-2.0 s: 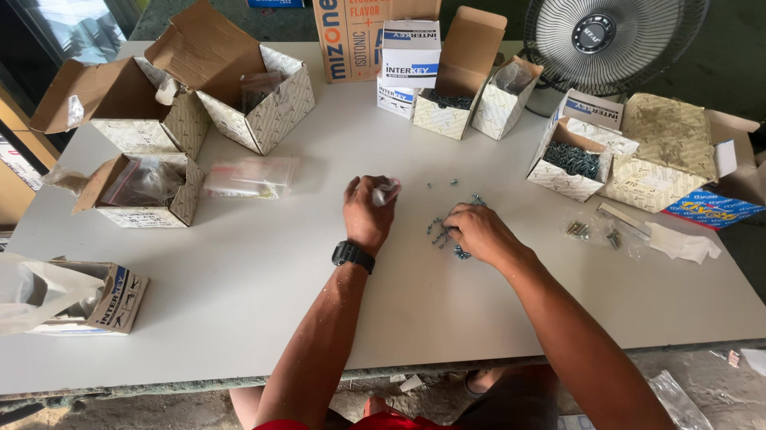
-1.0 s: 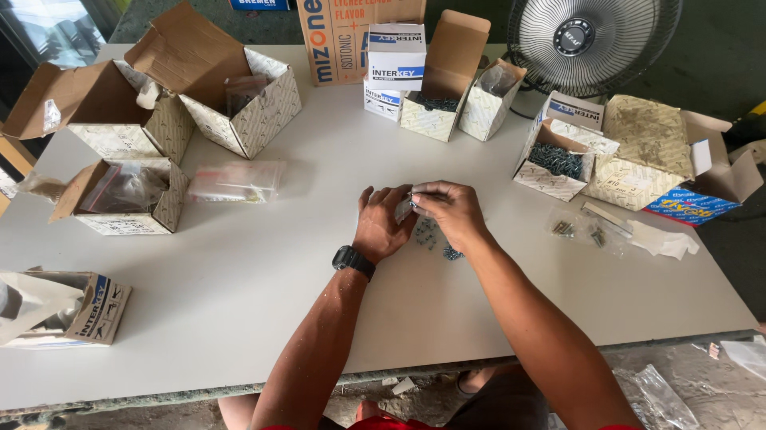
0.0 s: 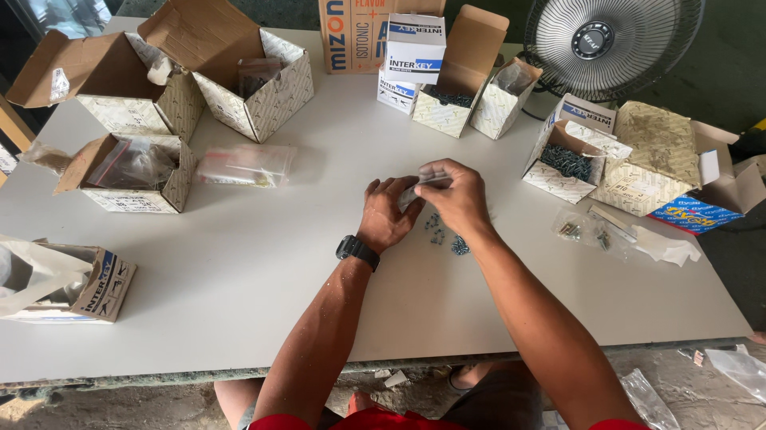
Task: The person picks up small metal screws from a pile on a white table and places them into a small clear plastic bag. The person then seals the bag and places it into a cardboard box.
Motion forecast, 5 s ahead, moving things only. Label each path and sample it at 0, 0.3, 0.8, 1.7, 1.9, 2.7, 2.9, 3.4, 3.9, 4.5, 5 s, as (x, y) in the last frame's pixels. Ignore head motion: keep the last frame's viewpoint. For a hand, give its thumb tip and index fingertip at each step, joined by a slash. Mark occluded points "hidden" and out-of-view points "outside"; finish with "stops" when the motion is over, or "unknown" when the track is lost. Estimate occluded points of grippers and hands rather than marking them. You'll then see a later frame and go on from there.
small clear plastic bag: (412, 193) (391, 188) (399, 194) (407, 200) (407, 200) (399, 192) (394, 193) (399, 202) (390, 201) (390, 209) (388, 212)
bunch of small metal screws: (395, 192) (380, 195) (385, 197) (392, 203) (391, 203) (391, 201) (391, 207) (401, 208) (391, 209) stops
left hand: (423, 199)/(419, 180) (404, 185)/(402, 175) (410, 196)/(402, 196) (411, 205)/(403, 199) (412, 203)/(404, 198) (404, 183)/(403, 184) (397, 172)/(401, 175) (388, 198)/(389, 201) (376, 190)/(373, 190) (382, 208)/(382, 200) (379, 210)/(376, 205)
right hand: (423, 189)/(420, 174) (426, 235)/(424, 215) (441, 228)/(438, 224) (430, 193)/(430, 182) (426, 191)/(424, 182) (423, 186)/(409, 161) (418, 178)/(414, 168) (417, 197)/(413, 194) (399, 187)/(403, 176) (391, 219)/(393, 203) (394, 220)/(396, 204)

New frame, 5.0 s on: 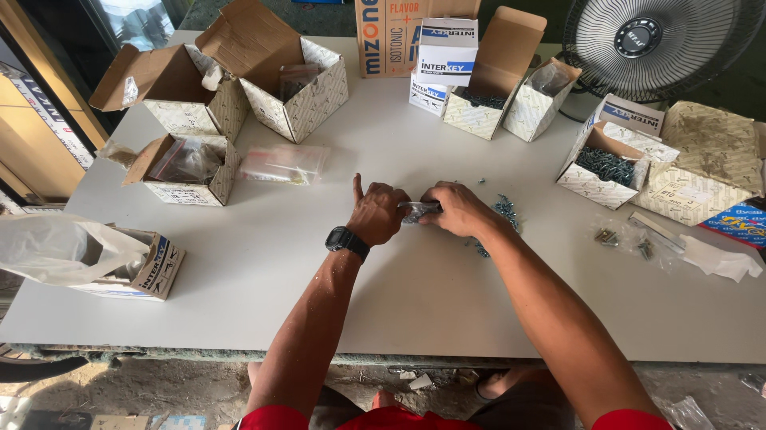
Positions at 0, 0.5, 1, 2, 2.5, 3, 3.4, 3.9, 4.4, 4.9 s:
small clear plastic bag: (415, 211) (423, 191) (416, 81) outside hidden hidden hidden hidden hidden hidden
small clear plastic bag: hidden hidden hidden hidden hidden hidden (307, 166) (300, 162) (315, 164) (389, 178)
bunch of small metal screws: (415, 213) (421, 194) (417, 84) outside hidden hidden hidden hidden hidden hidden
left hand: (406, 209)/(405, 204) (409, 182)/(406, 179) (397, 69)/(393, 67) outside (354, 18)/(358, 39) (341, 189)/(344, 170) (307, 206)/(288, 178) (313, 207)/(301, 181) (313, 207)/(301, 184) (377, 186)/(365, 170)
right hand: (420, 219)/(424, 204) (434, 186)/(434, 178) (434, 73)/(436, 66) outside (398, 33)/(400, 22) (348, 175)/(346, 167) (324, 170)/(326, 169) (310, 168)/(314, 172) (330, 170)/(333, 175) (406, 190)/(406, 190)

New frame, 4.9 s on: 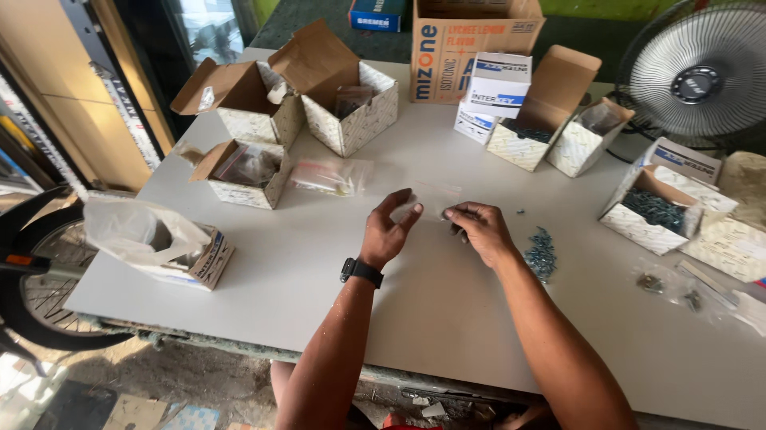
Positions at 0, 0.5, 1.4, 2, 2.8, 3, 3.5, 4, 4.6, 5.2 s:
small clear plastic bag: (433, 201) (457, 231) (467, 238) (471, 241) (467, 240) (468, 240) (468, 239) (469, 238) (474, 230) (475, 237)
left hand: (421, 207)/(410, 190) (453, 225)/(454, 217) (472, 255)/(476, 208) (473, 257)/(480, 221) (480, 262)/(477, 224) (481, 263)/(479, 223) (485, 265)/(477, 225) (487, 261)/(478, 219) (497, 249)/(483, 216) (496, 260)/(482, 224)
right hand: (449, 213)/(448, 214) (470, 224)/(472, 204) (474, 225)/(468, 225) (462, 233)/(473, 231) (532, 255)/(526, 245) (534, 252)/(527, 244) (544, 247)/(541, 237) (548, 242)/(554, 233) (543, 243)/(541, 232) (542, 243)/(540, 235)

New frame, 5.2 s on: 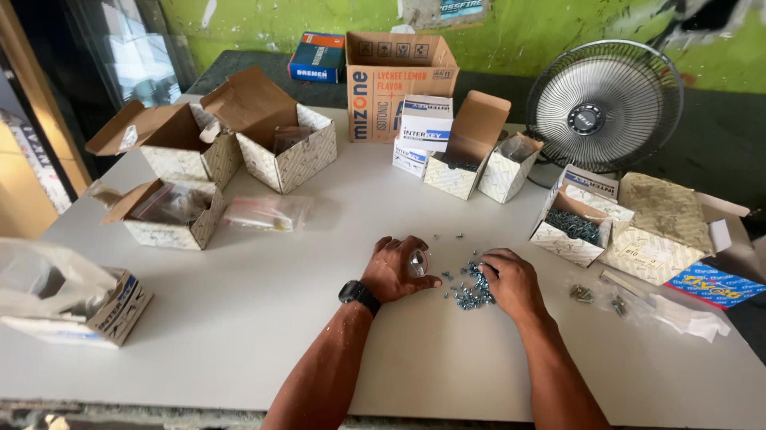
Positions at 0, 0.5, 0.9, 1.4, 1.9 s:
small clear plastic bag: (416, 263) (427, 274) stops
left hand: (439, 284)/(423, 250) (451, 302)/(430, 241) stops
right hand: (482, 266)/(480, 259) (456, 270)/(479, 243) (445, 280)/(467, 245) (448, 276)/(471, 242) (449, 275)/(470, 243)

